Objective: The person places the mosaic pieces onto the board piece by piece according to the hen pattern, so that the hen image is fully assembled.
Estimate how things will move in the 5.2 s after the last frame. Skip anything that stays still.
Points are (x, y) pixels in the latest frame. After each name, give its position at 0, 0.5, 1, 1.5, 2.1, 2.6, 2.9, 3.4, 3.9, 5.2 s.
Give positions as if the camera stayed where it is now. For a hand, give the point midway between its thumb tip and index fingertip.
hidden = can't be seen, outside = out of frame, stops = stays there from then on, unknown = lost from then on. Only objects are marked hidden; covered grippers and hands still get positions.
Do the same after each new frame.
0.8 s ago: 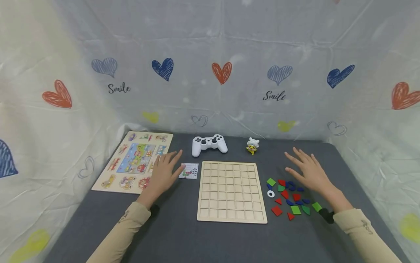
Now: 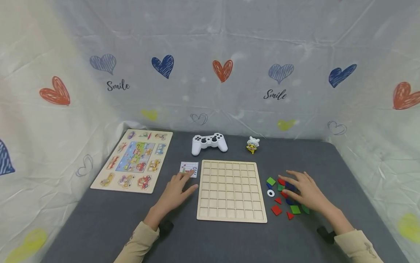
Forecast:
small red triangle piece: (278, 200) (278, 200) (278, 200) (279, 201) (273, 193) (252, 187) (238, 185) (224, 181) (215, 177) (207, 178)
left hand: (194, 179) (199, 188) stops
right hand: (280, 185) (279, 198) (279, 203) (279, 204) (272, 196) (252, 189) (238, 187) (224, 183) (215, 178) (206, 178)

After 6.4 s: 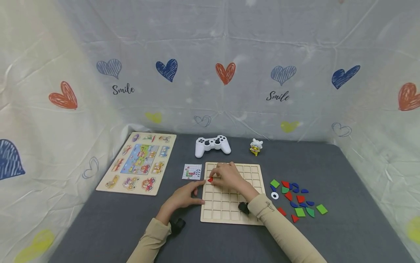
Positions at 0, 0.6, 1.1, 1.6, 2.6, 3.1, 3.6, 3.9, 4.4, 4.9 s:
right hand: (208, 180) (211, 180) (214, 180) (229, 179) (269, 179) (280, 182) (284, 185) (284, 184) (282, 182) (281, 180)

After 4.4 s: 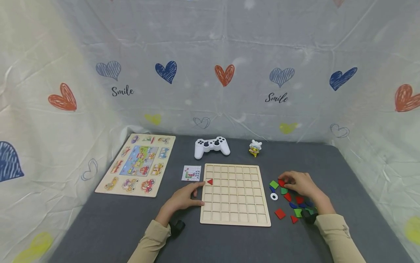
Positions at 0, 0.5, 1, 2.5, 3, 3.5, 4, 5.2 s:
red quarter-circle piece: (282, 183) (281, 182) (278, 177) (234, 174) (225, 173) (218, 174) stops
right hand: (281, 183) (280, 181) (278, 177) (234, 175) (224, 174) (218, 174) (217, 175) (241, 177)

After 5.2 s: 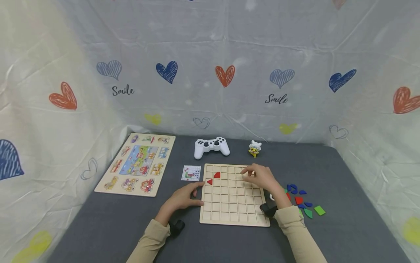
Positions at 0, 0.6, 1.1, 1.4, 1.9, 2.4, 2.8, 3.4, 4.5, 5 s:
round white eye piece: (272, 197) (272, 197) (272, 197) (273, 197) (273, 197) (264, 192) (253, 187) (237, 184) (219, 182) (216, 182)
right hand: (241, 177) (260, 188) (270, 196) (271, 198) (271, 198) (262, 194) (251, 189) (235, 185) (217, 183) (214, 182)

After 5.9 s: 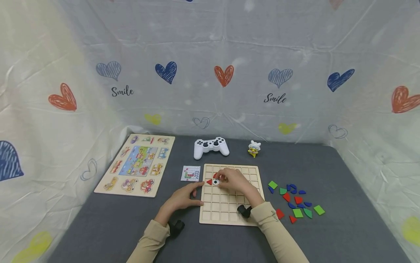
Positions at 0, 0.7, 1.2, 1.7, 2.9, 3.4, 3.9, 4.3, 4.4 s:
light green square piece: (272, 185) (272, 185) (272, 185) (272, 185) (273, 184) (269, 180) (253, 183) (242, 187) (241, 187)
right hand: (215, 183) (230, 182) (249, 183) (264, 186) (271, 185) (267, 180) (252, 183) (240, 187) (239, 188)

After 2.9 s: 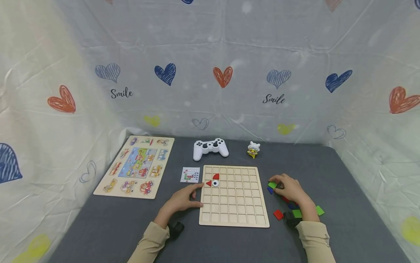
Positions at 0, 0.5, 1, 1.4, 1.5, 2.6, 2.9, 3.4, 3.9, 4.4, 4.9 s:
light green square piece: (272, 185) (268, 180) (252, 184) (241, 188) (241, 188) (218, 191) stops
right hand: (270, 186) (266, 181) (251, 184) (239, 188) (238, 188) (217, 190) (215, 191) (213, 192) (214, 191) (224, 193) (243, 194)

